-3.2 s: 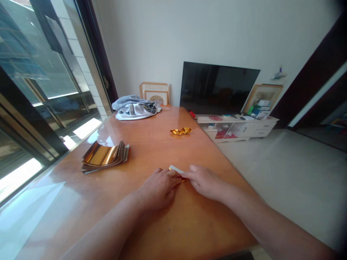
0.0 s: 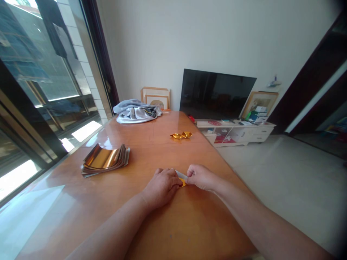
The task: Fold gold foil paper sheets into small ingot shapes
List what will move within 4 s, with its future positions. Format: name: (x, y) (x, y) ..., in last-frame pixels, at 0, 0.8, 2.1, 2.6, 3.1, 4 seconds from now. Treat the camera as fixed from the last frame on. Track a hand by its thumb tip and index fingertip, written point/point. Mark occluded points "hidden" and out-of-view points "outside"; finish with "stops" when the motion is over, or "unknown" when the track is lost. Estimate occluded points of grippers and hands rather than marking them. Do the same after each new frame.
left hand: (180, 185)/(184, 187) (180, 184)/(184, 187) (170, 174)/(174, 171) (168, 174)/(171, 174) (173, 171)/(171, 172) (178, 172)/(173, 173)
right hand: (188, 183)/(189, 180) (191, 181)/(188, 184) (187, 184)/(187, 187) (186, 184)/(183, 185) (186, 185)/(182, 185) (185, 178)/(184, 180)

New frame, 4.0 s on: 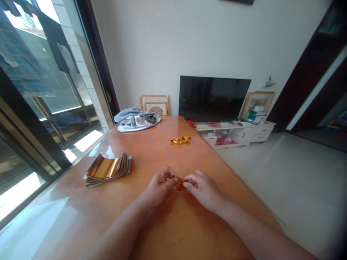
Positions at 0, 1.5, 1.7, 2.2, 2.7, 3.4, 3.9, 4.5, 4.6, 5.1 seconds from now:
gold foil paper piece: (180, 184) (174, 181) (176, 185) (173, 178) (175, 178) (172, 182) (176, 178) (173, 174) (173, 174) (173, 171)
left hand: (179, 179)/(175, 179) (169, 174)/(173, 181) (175, 178)/(176, 184) (171, 173)/(172, 179) (170, 180)/(173, 179) (165, 182)/(167, 174) (166, 172)/(167, 170) (168, 172)/(169, 178) (168, 172)/(169, 179) (166, 171)/(162, 175)
right hand: (187, 184)/(187, 185) (180, 180)/(180, 182) (179, 182)/(179, 184) (182, 172)/(181, 177) (184, 170)/(184, 176) (181, 173)/(175, 164) (178, 172)/(178, 177) (177, 170)/(177, 176) stops

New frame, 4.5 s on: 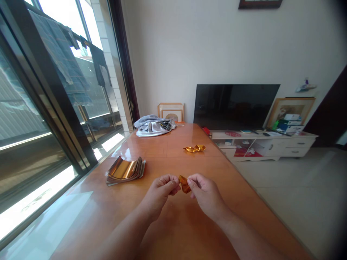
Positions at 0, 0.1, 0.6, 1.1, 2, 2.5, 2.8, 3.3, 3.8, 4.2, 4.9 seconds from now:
gold foil paper piece: (184, 184) (184, 184) (184, 180) (181, 178) (180, 177) (180, 178) (181, 179) (180, 181) (180, 184) (181, 187) (182, 189)
left hand: (179, 181)/(180, 188) (179, 181)/(180, 188) (178, 180)/(173, 183) (181, 179)/(180, 178) (180, 177)/(177, 179) (183, 178)/(180, 181) (182, 178)/(180, 180) (180, 178)/(177, 180) (178, 178)/(177, 179) (178, 178)/(178, 180) (177, 175)/(180, 183)

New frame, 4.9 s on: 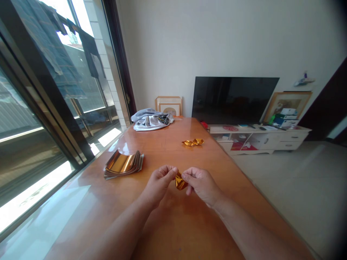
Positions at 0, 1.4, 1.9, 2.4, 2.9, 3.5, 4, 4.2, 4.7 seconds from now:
gold foil paper piece: (181, 181) (181, 175) (180, 175) (182, 171) (183, 171) (182, 171) (181, 174) (182, 177) (183, 181)
left hand: (176, 168)/(178, 176) (179, 174)/(179, 176) (181, 173)/(181, 177) (182, 173)/(182, 172) (182, 174)/(182, 172) (181, 174)/(182, 173) (180, 173)/(181, 175) (180, 174)/(181, 177) (183, 178)/(184, 182)
right hand: (182, 174)/(184, 180) (195, 166)/(192, 167) (191, 171)/(191, 172) (187, 172)/(186, 173) (187, 172)/(186, 174) (185, 171)/(185, 174) (190, 169)/(188, 171) (188, 172)/(186, 174) (187, 177)/(186, 178)

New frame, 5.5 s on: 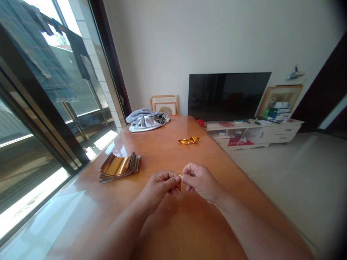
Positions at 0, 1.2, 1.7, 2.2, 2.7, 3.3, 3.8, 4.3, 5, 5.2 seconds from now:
gold foil paper piece: (179, 182) (179, 181) (179, 178) (176, 175) (178, 177) (177, 172) (176, 172) (173, 169) stops
left hand: (181, 178)/(180, 185) (181, 178)/(181, 185) (178, 180)/(178, 184) (173, 178)/(176, 179) (175, 179)/(176, 181) (170, 174)/(174, 174) (169, 176)/(174, 172) (167, 175)/(169, 168) (172, 171)/(171, 166) (173, 172)/(172, 166)
right hand: (181, 177)/(185, 178) (182, 171)/(183, 178) (186, 167)/(186, 174) (183, 170)/(182, 174) (189, 164)/(186, 170) (184, 170)/(184, 171) (185, 173)/(185, 170) (182, 173)/(179, 171) (183, 170)/(179, 167) (183, 171)/(179, 165)

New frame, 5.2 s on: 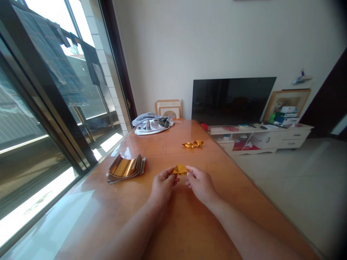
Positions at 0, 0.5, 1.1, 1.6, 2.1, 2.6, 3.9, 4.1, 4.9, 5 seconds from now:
left hand: (178, 174)/(177, 169) (178, 175)/(177, 170) (178, 177)/(180, 171) (177, 177)/(177, 170) (176, 178)/(178, 172) (178, 177)/(179, 175) (171, 173)/(173, 178) (173, 174)/(174, 177) (178, 172)/(179, 172) (179, 172)/(180, 172)
right hand: (188, 173)/(184, 168) (187, 174)/(183, 169) (188, 175)/(183, 169) (188, 174)/(185, 173) (185, 176)/(183, 177) (189, 173)/(187, 175) (184, 177)/(180, 174) (184, 175)/(181, 176) (186, 176)/(188, 184) (187, 178)/(189, 185)

